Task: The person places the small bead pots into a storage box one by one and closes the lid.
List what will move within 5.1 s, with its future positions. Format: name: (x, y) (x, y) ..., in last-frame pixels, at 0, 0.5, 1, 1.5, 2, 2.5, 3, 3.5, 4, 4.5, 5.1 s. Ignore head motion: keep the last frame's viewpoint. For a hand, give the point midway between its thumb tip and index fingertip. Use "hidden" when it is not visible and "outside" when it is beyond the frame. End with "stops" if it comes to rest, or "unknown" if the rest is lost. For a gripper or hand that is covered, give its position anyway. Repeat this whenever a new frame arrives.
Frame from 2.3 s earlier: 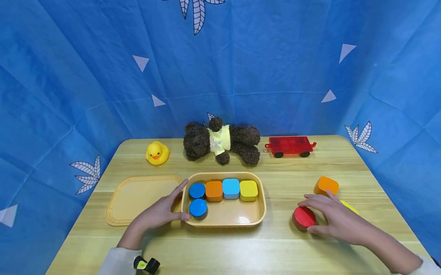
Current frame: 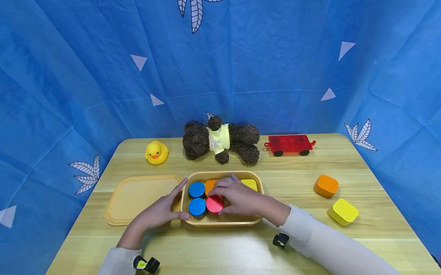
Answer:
square orange bead pot: (326, 186) (326, 186) (326, 186) (326, 186) (326, 186) (326, 186) (326, 186) (325, 185) (317, 184) (298, 183) (270, 187)
right hand: (215, 205) (216, 208) (222, 205) (241, 198) (268, 194) (296, 189) (314, 184) (317, 183) (308, 181) (292, 182) (265, 186)

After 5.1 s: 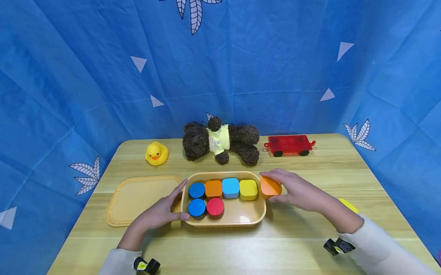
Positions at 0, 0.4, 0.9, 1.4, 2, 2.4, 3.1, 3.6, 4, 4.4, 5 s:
square orange bead pot: (270, 187) (250, 193) (235, 203) (233, 206) stops
square yellow bead pot: (347, 207) (347, 207) (347, 207) (347, 207) (347, 207) (347, 207) (347, 207) (347, 207) (343, 211) (333, 207) (282, 197)
right hand: (265, 186) (246, 193) (231, 203) (229, 206) (228, 205) (241, 200) (297, 196) (324, 201) (333, 206) (324, 203) (277, 194)

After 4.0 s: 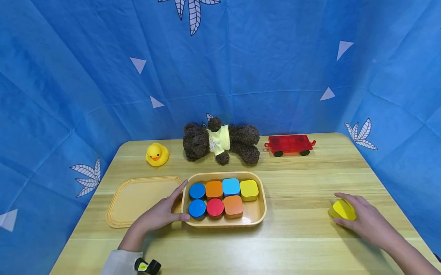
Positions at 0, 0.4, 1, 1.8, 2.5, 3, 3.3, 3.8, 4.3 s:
square yellow bead pot: (342, 211) (333, 207) (281, 197) (251, 203) (249, 207) stops
right hand: (334, 206) (325, 203) (277, 195) (248, 202) (245, 207) (244, 206) (245, 203) (255, 193) (261, 185)

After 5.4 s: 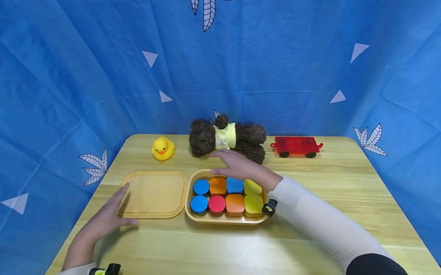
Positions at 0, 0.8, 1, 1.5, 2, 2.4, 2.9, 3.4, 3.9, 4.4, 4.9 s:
beige storage box lid: (153, 194) (153, 194) (153, 194) (152, 194) (147, 191) (145, 184) (170, 177) (203, 178) (226, 178) (227, 173) (227, 185)
left hand: (138, 200) (119, 204) (120, 204) (120, 202) (115, 202) (110, 192) (134, 187) (168, 181) (189, 174) (186, 168) (188, 175)
right hand: (211, 162) (180, 153) (177, 155) (176, 156) (173, 153) (178, 147) (204, 152) (236, 164) (265, 165) (273, 178) (270, 188)

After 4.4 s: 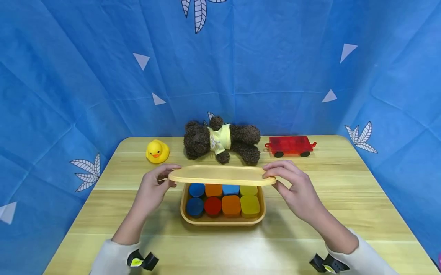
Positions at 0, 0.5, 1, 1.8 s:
beige storage box lid: (221, 175) (222, 187) (223, 195) (223, 197)
left hand: (181, 171) (183, 178) (188, 185) (188, 189)
right hand: (268, 179) (265, 188) (261, 188) (259, 188)

